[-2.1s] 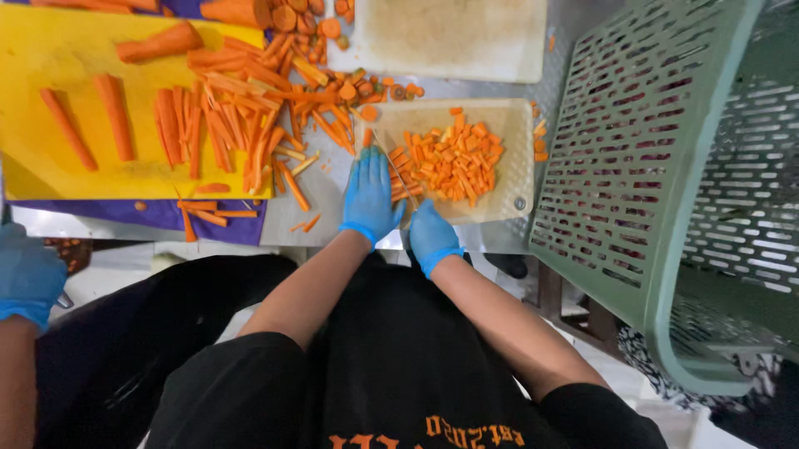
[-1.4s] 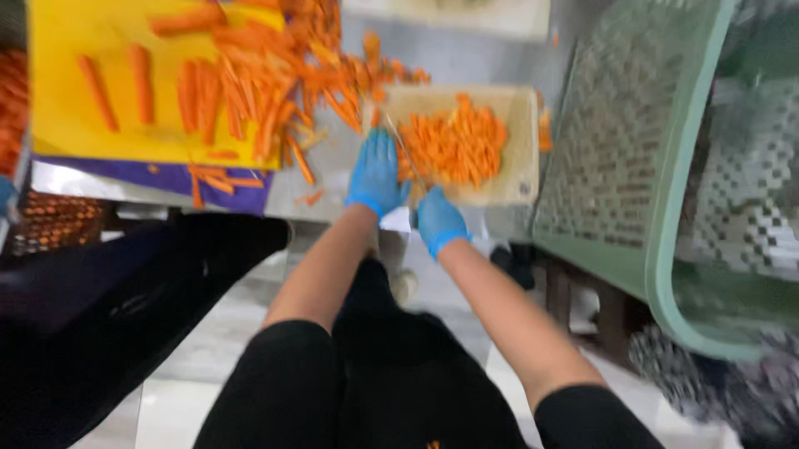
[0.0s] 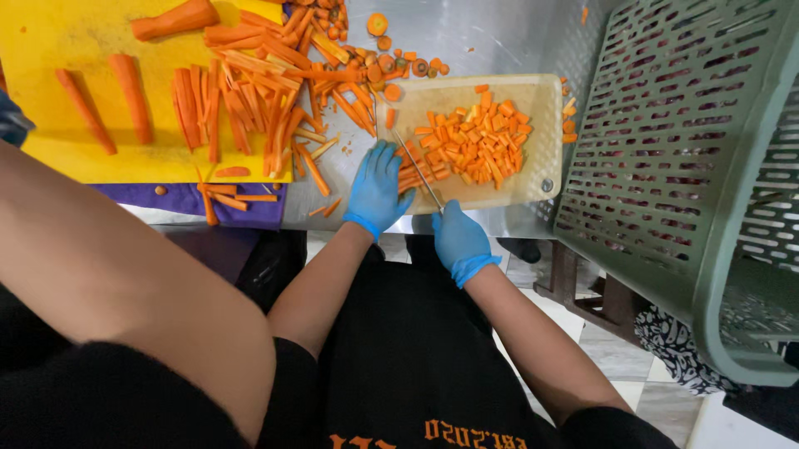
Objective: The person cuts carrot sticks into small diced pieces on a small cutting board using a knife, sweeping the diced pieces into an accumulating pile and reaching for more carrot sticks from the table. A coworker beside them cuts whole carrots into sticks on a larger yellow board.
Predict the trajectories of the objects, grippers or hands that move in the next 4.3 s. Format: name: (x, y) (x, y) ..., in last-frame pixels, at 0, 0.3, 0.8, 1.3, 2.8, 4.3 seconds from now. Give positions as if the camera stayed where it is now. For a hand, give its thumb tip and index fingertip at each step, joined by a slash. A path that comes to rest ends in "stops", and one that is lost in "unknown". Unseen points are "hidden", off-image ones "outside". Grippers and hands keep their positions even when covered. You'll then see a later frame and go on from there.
kitchen knife with red handle: (423, 180) (423, 175) (422, 184) (413, 177) (409, 208) (398, 221)
left hand: (411, 191)/(397, 157) (414, 190)/(400, 156) (415, 194)/(401, 158) (401, 199)/(390, 170) (402, 219)/(394, 153) (385, 145)/(385, 140)
right hand: (435, 217)/(448, 216) (440, 212)/(454, 211) (429, 209)/(441, 210) (427, 209)/(437, 209) (419, 235)/(429, 236) (424, 248)/(429, 237)

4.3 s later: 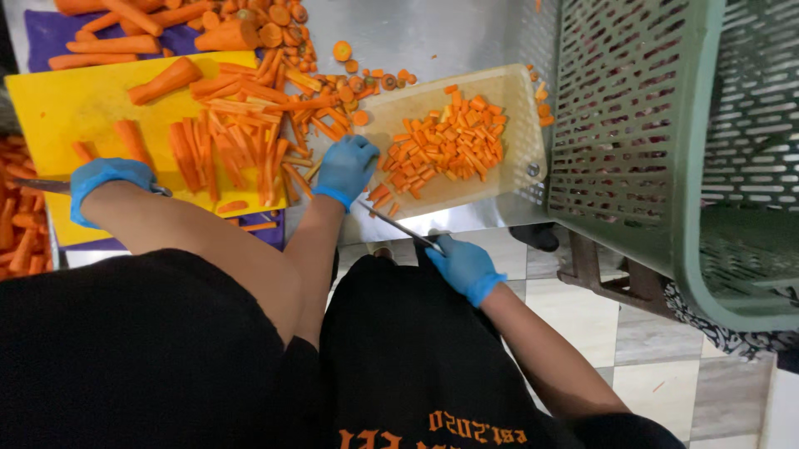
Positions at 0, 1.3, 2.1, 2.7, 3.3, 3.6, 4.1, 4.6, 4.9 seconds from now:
kitchen knife with red handle: (402, 228) (467, 196) (513, 213) (476, 190) (400, 186) (424, 167) (478, 169) (434, 193) (431, 198)
single carrot stick: hidden (456, 215) (486, 229) (460, 227) (428, 220) (413, 216) (388, 210) (400, 187) (407, 190)
left hand: (377, 158)/(376, 153) (356, 185)/(344, 168) (462, 173)/(407, 134) (454, 234)/(461, 219) (400, 201)/(405, 201) (415, 178)/(425, 179) (383, 214)/(385, 219) (400, 189)/(392, 184) (406, 190)/(401, 183)
right hand: (431, 250)/(435, 239) (469, 230)/(475, 224) (495, 247)/(497, 247) (470, 229)/(474, 228) (431, 237)/(432, 212) (451, 218)/(453, 188) (498, 205)/(494, 180) (468, 214)/(465, 203) (464, 220)/(463, 207)

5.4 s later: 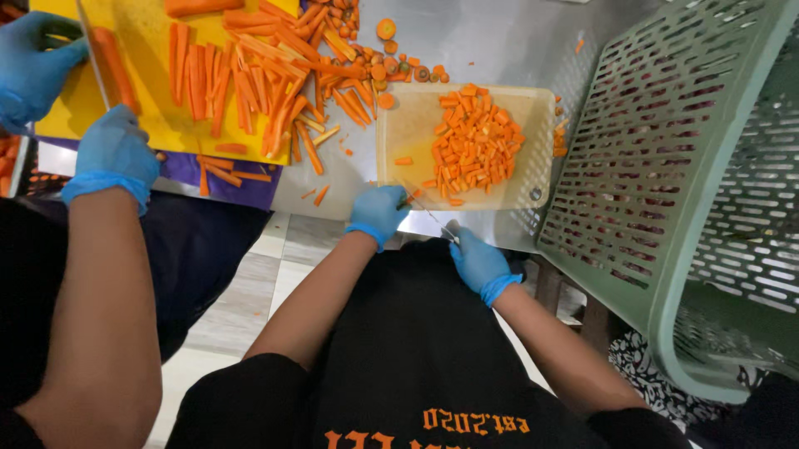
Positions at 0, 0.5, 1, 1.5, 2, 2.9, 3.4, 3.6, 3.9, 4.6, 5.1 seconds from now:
kitchen knife with red handle: (438, 223) (481, 203) (478, 217) (375, 192) (338, 187) (391, 85) (338, 129) (347, 177) (331, 237) (301, 345) (284, 392)
small beige cutting board: (464, 146) (464, 146) (464, 146) (464, 146) (458, 148) (450, 175) (450, 189) (447, 187) (458, 191) (437, 298) (400, 308)
pile of diced carrots: (476, 142) (476, 142) (471, 142) (459, 145) (456, 142) (452, 169) (449, 178) (448, 178) (467, 176) (462, 258) (424, 248)
left hand: (408, 206)/(399, 202) (430, 211)/(406, 144) (447, 199)/(433, 154) (389, 191)/(397, 207) (348, 174)/(359, 177) (400, 93)/(398, 95) (349, 137)/(357, 144) (347, 206)/(348, 200) (352, 270)/(352, 270) (301, 371)/(306, 371) (287, 414)/(291, 406)
right hand: (451, 247)/(453, 228) (478, 240)/(475, 247) (482, 250)/(481, 247) (504, 172)/(517, 164) (507, 153)/(519, 163) (501, 200)/(490, 200) (496, 219)/(486, 205) (496, 218)/(484, 207) (513, 225)/(496, 214) (497, 311)/(490, 290) (452, 274)/(450, 255)

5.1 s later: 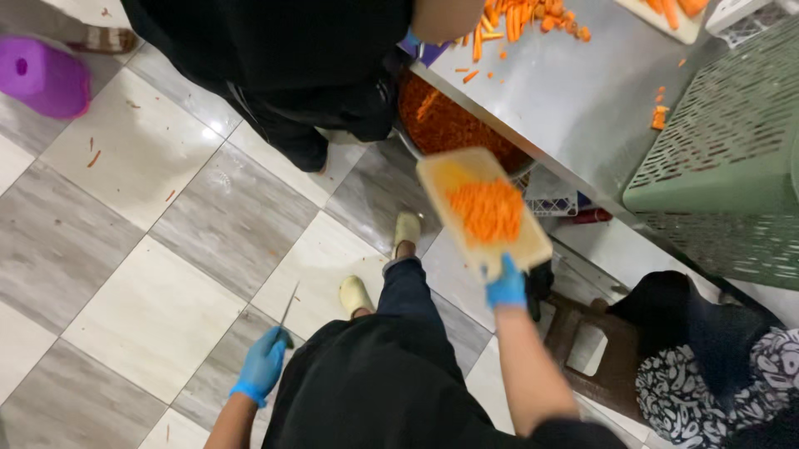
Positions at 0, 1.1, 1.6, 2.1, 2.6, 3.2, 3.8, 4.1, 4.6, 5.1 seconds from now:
kitchen knife with red handle: (286, 314) (395, 232) (472, 139) (528, 167) (567, 162) (572, 167) (571, 161) (574, 179) (549, 204) (539, 187)
small beige cutting board: (483, 212) (562, 161) (541, 128) (573, 106) stops
bunch of carrot sticks: hidden hidden hidden (444, 21) (438, 17) (439, 36) (501, 112) (541, 166) (503, 119) (519, 130)
left hand: (280, 337)/(286, 333) (379, 247)/(377, 247) (468, 161)/(463, 166) (479, 76)/(463, 60) (439, 48)/outside (433, 46)/(424, 37) (487, 125)/(487, 108) (523, 171)/(528, 168) (492, 137)/(497, 111) (491, 155)/(503, 99)
right hand: (506, 239)/(506, 227) (591, 213)/(592, 201) (555, 176)/(567, 160) (519, 189)/(516, 186) (548, 179)/(550, 180) (557, 182)/(559, 181) (553, 177)/(555, 176) (556, 202)/(550, 191) (541, 227)/(541, 224) (536, 217)/(529, 211)

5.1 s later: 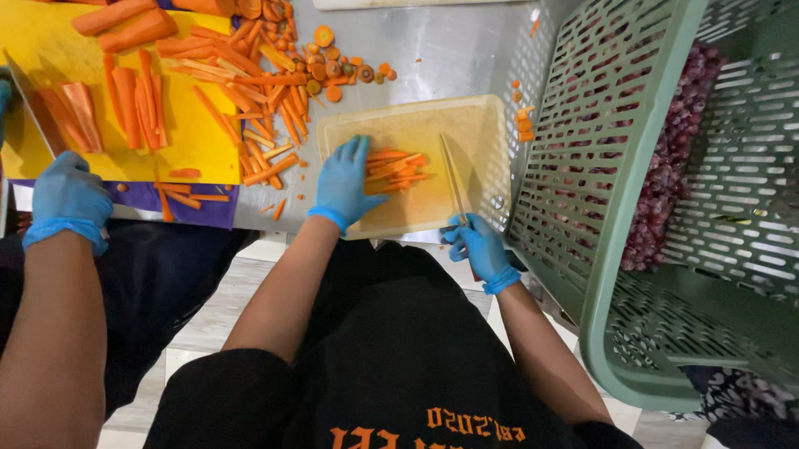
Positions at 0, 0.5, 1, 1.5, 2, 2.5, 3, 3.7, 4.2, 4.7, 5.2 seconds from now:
kitchen knife with red handle: (456, 192) (464, 191) (449, 188) (462, 184) (463, 185) (463, 192) (453, 174) (462, 178) (456, 179) (458, 171) (432, 169)
bunch of carrot sticks: (395, 170) (389, 171) (394, 167) (395, 162) (400, 164) (402, 163) (399, 161) (397, 161) (401, 162) (406, 156) (409, 160)
left hand: (384, 198)/(364, 136) (376, 203)/(367, 190) (370, 180)/(364, 155) (367, 156)/(360, 146) (388, 167)/(376, 160) (386, 148)/(381, 134) (399, 207)/(395, 193) (399, 199)/(403, 191) (398, 189)/(392, 164) (401, 168)/(393, 134) (407, 186)/(394, 133)
right hand: (462, 230)/(455, 222) (458, 229)/(475, 222) (452, 224)/(457, 220) (460, 221)/(463, 218) (458, 221)/(462, 223) (461, 231)/(463, 232) (456, 209)/(459, 200) (462, 215)/(467, 203) (459, 218)/(468, 202) (453, 212)/(460, 194) (433, 212)/(437, 195)

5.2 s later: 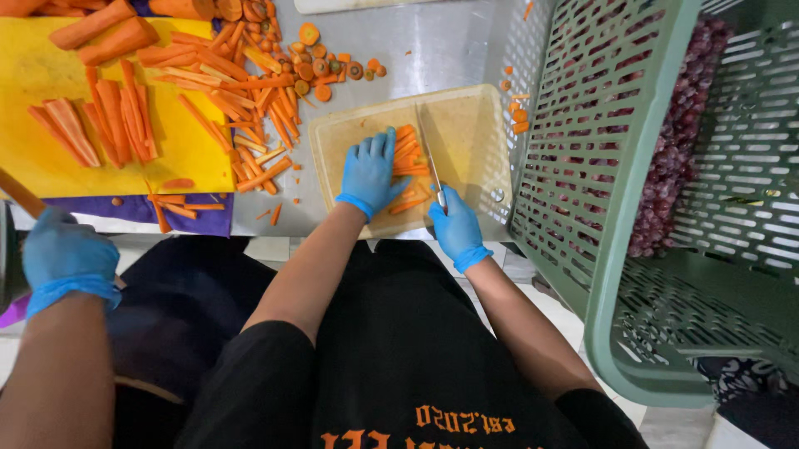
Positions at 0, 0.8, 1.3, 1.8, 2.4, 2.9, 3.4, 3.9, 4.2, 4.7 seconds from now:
kitchen knife with red handle: (431, 162) (432, 160) (428, 166) (443, 159) (445, 166) (446, 187) (405, 161) (395, 152) (407, 156) (425, 162)
bunch of carrot sticks: (407, 155) (404, 159) (403, 157) (387, 158) (384, 157) (382, 160) (370, 156) (365, 152) (375, 154) (405, 159)
left hand: (406, 181)/(390, 127) (384, 163)/(381, 154) (397, 158)/(385, 138) (387, 215)/(383, 205) (403, 197)/(407, 184) (384, 194)/(377, 189) (380, 183)/(360, 130) (380, 172)/(358, 132) (382, 180)/(363, 145) (402, 188)/(386, 136)
right hand: (433, 206)/(437, 189) (437, 202)/(440, 184) (439, 209)/(441, 189) (444, 201)/(442, 189) (449, 208)/(448, 192) (452, 228)/(452, 216) (409, 196)/(413, 179) (398, 184)/(402, 167) (419, 184)/(418, 192) (431, 202)/(436, 191)

